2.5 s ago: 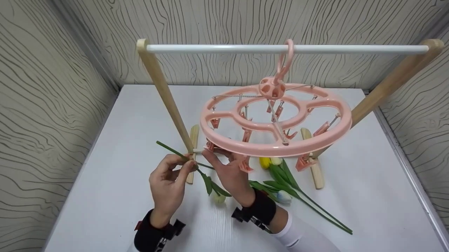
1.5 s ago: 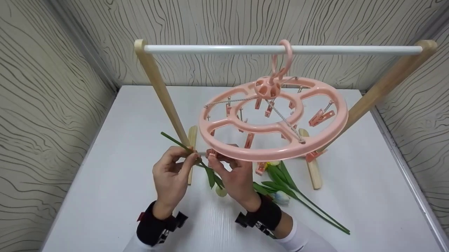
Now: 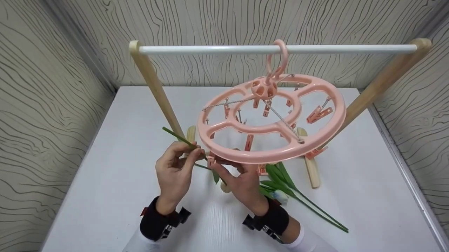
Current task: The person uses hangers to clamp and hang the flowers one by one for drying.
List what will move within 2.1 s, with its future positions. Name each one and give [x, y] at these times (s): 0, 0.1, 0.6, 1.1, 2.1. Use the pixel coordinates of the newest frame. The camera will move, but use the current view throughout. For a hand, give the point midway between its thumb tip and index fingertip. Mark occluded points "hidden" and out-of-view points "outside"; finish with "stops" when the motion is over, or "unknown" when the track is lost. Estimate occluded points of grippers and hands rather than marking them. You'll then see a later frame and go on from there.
cream tulip with green stem: [204, 157] [204, 157] [203, 154] [203, 152] [206, 147]
blue and white tulip: [264, 190] [264, 190] [264, 190] [264, 190] [246, 182]
right hand: [221, 165] [225, 167] [243, 179] [255, 187] [261, 193]

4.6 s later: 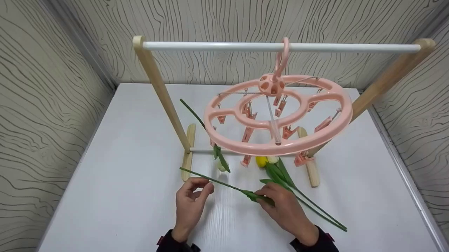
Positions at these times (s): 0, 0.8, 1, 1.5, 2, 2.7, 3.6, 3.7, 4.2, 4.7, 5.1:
blue and white tulip: [239, 190] [236, 186] [236, 185] [235, 182] [234, 181] [229, 177] [226, 174] [226, 174] [225, 174] [226, 169] [229, 167]
left hand: [216, 189] [223, 183] [225, 181] [229, 178] [231, 178] [226, 174] [223, 169] [223, 169] [222, 169] [223, 165] [227, 164]
right hand: [261, 205] [255, 203] [255, 202] [253, 199] [249, 199] [252, 191] [250, 166] [248, 166] [247, 165] [248, 164] [248, 162]

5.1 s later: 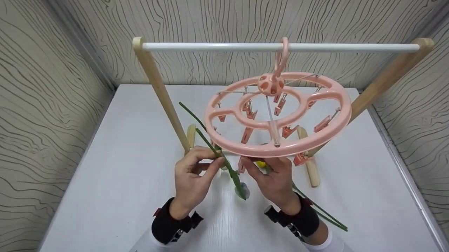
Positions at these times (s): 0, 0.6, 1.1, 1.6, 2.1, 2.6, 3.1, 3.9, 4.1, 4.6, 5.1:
blue and white tulip: [229, 167] [233, 165] [233, 166] [231, 164] [230, 161] [228, 157] [227, 156] [226, 154] stops
left hand: [227, 164] [233, 164] [234, 164] [232, 162] [229, 159] [227, 156] [225, 153] [224, 155] [224, 156] [224, 166] [226, 178]
right hand: [248, 161] [243, 163] [242, 164] [239, 165] [241, 168] [256, 175] [277, 180] [294, 195] [298, 196] [306, 196] [305, 198]

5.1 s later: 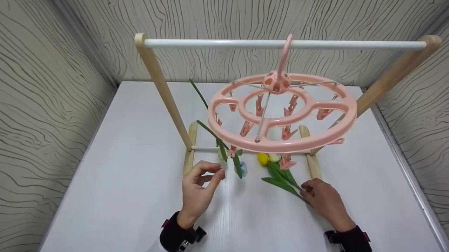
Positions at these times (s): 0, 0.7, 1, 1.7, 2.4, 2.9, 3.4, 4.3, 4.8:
cream tulip with green stem: [300, 188] [305, 185] [309, 183] [311, 194] [292, 198] [278, 196] [273, 196] [267, 199] [260, 196]
left hand: [227, 176] [234, 185] [238, 188] [251, 193] [267, 200] [271, 204] [270, 206] [265, 207] [259, 205]
right hand: [307, 197] [313, 194] [318, 194] [316, 200] [296, 201] [285, 201] [282, 201] [278, 198] [288, 196]

